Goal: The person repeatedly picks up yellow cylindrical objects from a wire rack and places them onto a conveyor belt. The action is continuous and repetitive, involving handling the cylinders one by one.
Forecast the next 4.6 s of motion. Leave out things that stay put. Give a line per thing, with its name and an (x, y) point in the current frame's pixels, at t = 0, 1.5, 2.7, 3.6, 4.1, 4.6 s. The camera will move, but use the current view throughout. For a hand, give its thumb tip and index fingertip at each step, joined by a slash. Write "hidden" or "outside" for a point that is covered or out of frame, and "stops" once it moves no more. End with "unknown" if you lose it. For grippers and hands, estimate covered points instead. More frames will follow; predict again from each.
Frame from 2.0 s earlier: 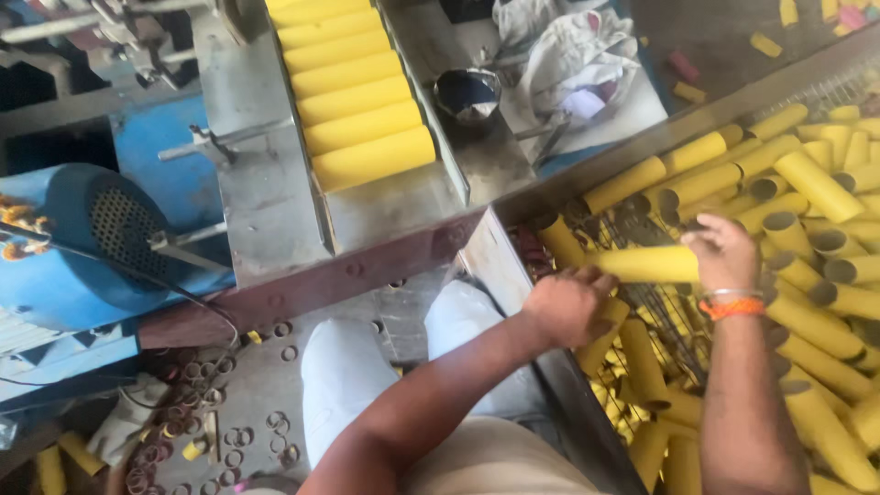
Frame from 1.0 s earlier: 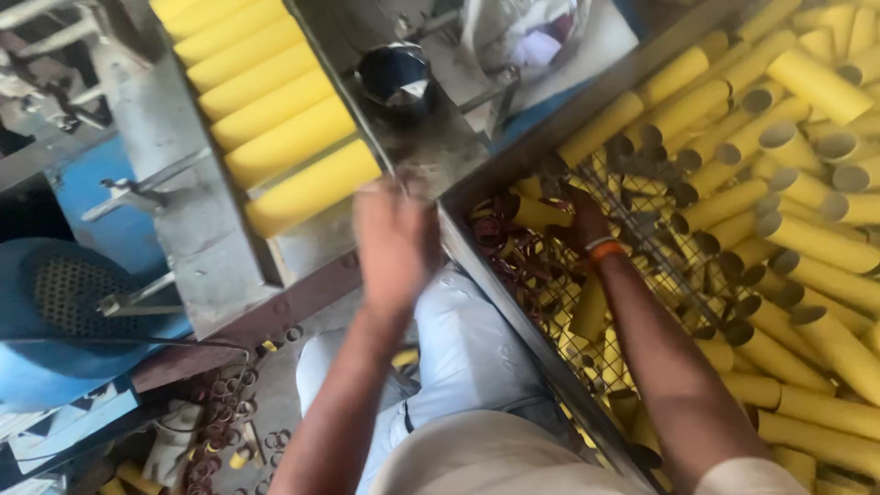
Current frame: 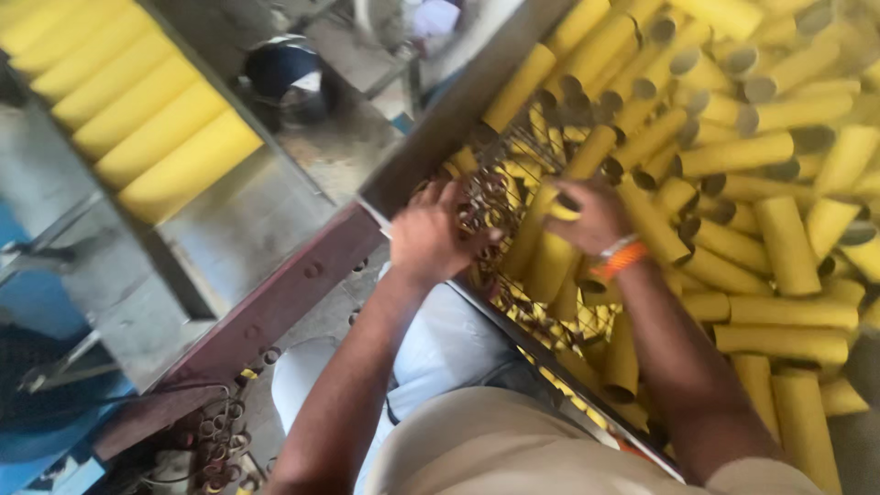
pair of yellow tubes: (543, 247) (175, 140) stops
pair of yellow tubes: hidden (568, 273) (327, 162) (197, 174) stops
left hand: (501, 235)/(463, 178) (502, 252)/(497, 199) (408, 227)/(330, 106) (502, 248)/(478, 185) (494, 231)/(467, 207) (498, 237)/(478, 203)
right hand: (543, 224)/(549, 181) (566, 230)/(570, 208) (401, 99)/(396, 69) (540, 245)/(542, 240) (496, 149)/(494, 139) (566, 115)/(563, 116)

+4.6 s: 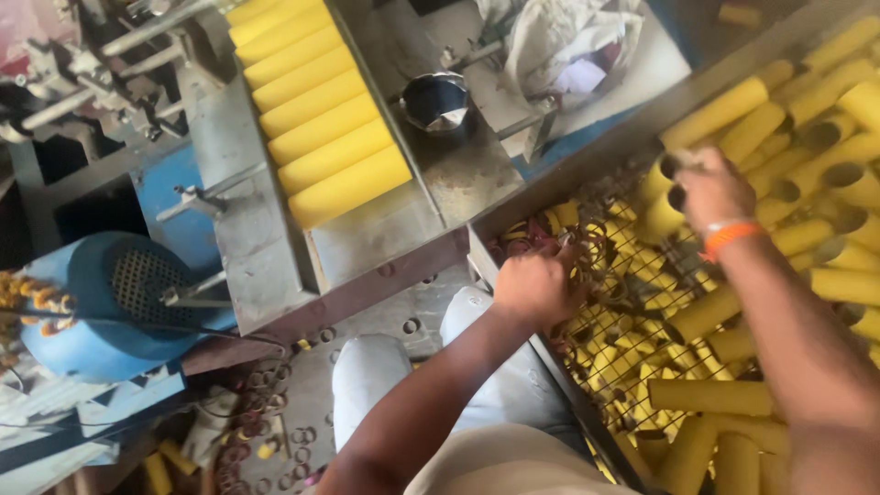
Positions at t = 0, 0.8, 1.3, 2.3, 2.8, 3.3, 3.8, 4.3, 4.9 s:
pair of yellow tubes: (663, 199) (443, 205) (375, 213) (341, 171) stops
pair of yellow tubes: hidden hidden hidden (635, 267) (660, 277) (518, 241) (412, 212) (374, 211) (338, 170)
left hand: (587, 288)/(574, 250) (453, 267)/(358, 187) (402, 253)/(351, 179) (587, 312)/(577, 263) (607, 302)/(590, 238) (505, 296)/(440, 231) (468, 267)/(401, 206) (421, 246)/(368, 171) (580, 310)/(578, 267)
right hand: (681, 184)/(676, 183) (512, 166)/(500, 152) (544, 171)/(537, 158) (631, 252)/(632, 213) (703, 245)/(701, 222) (640, 167)/(639, 130) (491, 147)/(487, 117) (527, 175)/(526, 162) (690, 320)/(723, 303)

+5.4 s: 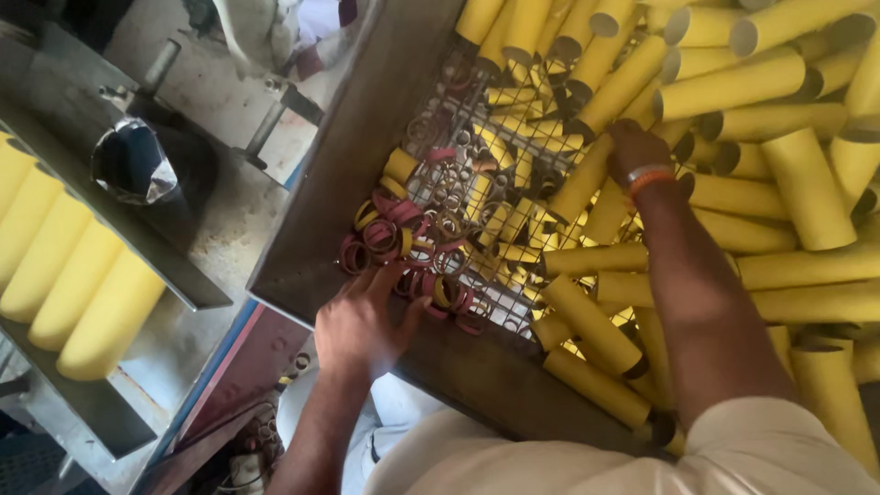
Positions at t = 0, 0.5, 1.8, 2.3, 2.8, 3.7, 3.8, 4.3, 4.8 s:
pair of yellow tubes: (597, 193) (538, 254) (147, 333) (77, 318) stops
yellow tube: hidden hidden hidden hidden hidden (204, 282) (201, 295) (90, 285) (90, 285)
pair of yellow tubes: hidden hidden hidden hidden hidden hidden hidden (557, 289) (479, 294)
left hand: (424, 301)/(403, 267) (433, 300)/(411, 271) (249, 332)/(123, 286) (424, 279)/(388, 229) (430, 274)/(394, 228) (216, 302)/(163, 263) (201, 307)/(158, 267) (374, 296)/(340, 255) (424, 291)/(401, 258)
right hand: (617, 150)/(613, 132) (563, 213)/(569, 196) (304, 196)/(298, 184) (561, 239)/(560, 214) (545, 288)/(533, 275) (245, 228)/(223, 207) (267, 225)/(250, 206) (519, 243)/(513, 230) (528, 286)/(526, 280)

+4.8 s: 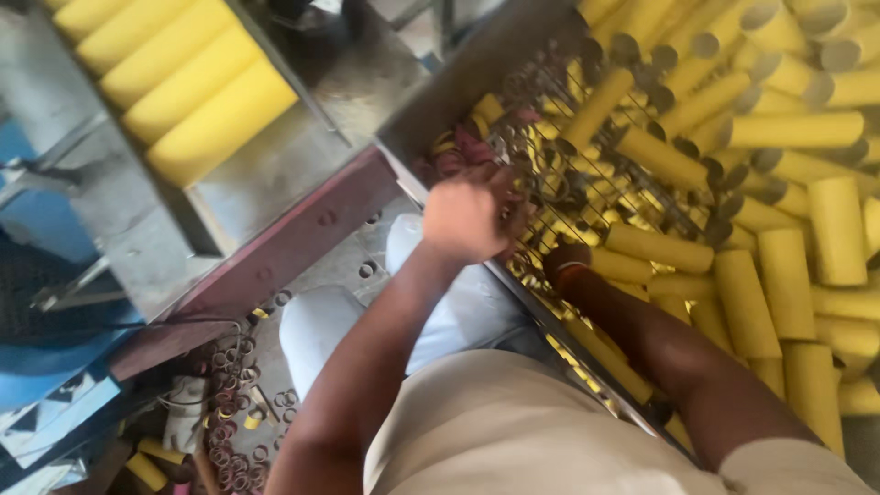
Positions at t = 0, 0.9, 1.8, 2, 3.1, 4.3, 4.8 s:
pair of yellow tubes: (545, 246) (342, 126) (215, 121) stops
pair of yellow tubes: hidden hidden (637, 223) (644, 222) (439, 132) (215, 143) (215, 143)
left hand: (523, 212)/(510, 177) (364, 236)/(318, 231) (520, 223)/(502, 152) (534, 212)/(528, 169) (476, 237)/(421, 147) (445, 219)/(407, 137) (526, 219)/(517, 173)
right hand: (555, 277)/(552, 273) (425, 62)/(428, 30) (566, 252)/(565, 241) (654, 214)/(688, 197) (564, 70)/(573, 5) (557, 216)/(561, 203) (556, 208)/(573, 176)

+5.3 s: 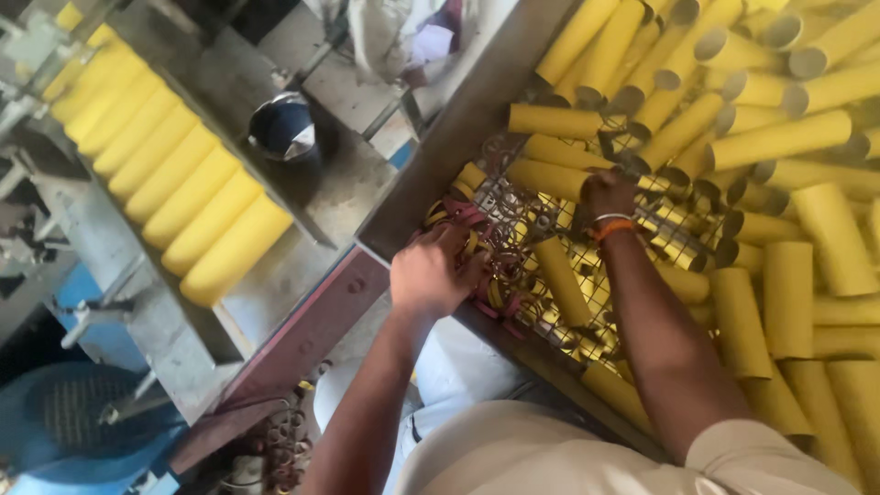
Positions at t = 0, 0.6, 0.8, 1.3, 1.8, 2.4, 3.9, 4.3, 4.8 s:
pair of yellow tubes: (561, 168) (469, 173) (407, 200) (285, 232) (270, 263) (170, 190) stops
pair of yellow tubes: hidden hidden hidden hidden hidden (579, 291) (330, 205) (241, 274) (223, 249)
left hand: (484, 256)/(469, 227) (484, 320)/(479, 292) (457, 340)/(448, 321) (329, 291)/(209, 246) (340, 262)/(260, 210) (475, 257)/(458, 225) (373, 277)/(278, 224) (318, 266)/(218, 214) (392, 258)/(342, 196)
right hand: (598, 176)/(597, 180) (521, 157)/(535, 113) (439, 176)/(441, 137) (301, 202)/(288, 178) (473, 167)/(464, 157) (564, 269)/(554, 229) (434, 111)/(424, 63) (268, 204)/(250, 185) (543, 220)/(535, 218)

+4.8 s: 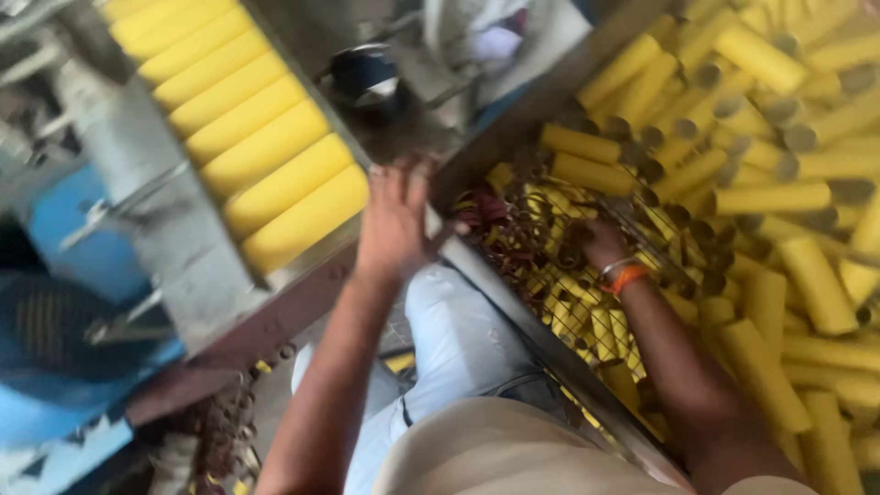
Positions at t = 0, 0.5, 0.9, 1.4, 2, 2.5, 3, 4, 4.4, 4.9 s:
pair of yellow tubes: (587, 158) (577, 174) (566, 180) (648, 148) (404, 162) (299, 196) (278, 171) stops
pair of yellow tubes: hidden hidden hidden hidden hidden hidden hidden hidden (616, 284) (436, 178)
left hand: (458, 223)/(429, 153) (546, 255)/(530, 224) (548, 243)/(535, 218) (562, 252)/(555, 206) (439, 284)/(420, 267) (368, 228)/(296, 143) (509, 247)/(491, 183) (528, 257)/(517, 229) (528, 259)/(520, 215) (391, 248)/(345, 201)
right hand: (571, 227)/(563, 225) (609, 189)/(633, 170) (595, 190)/(597, 184) (723, 147)/(725, 125) (461, 117)/(457, 79) (344, 149)/(347, 143) (625, 231)/(626, 229) (657, 324)/(665, 319) (611, 255)/(617, 225) (484, 142)/(485, 96)

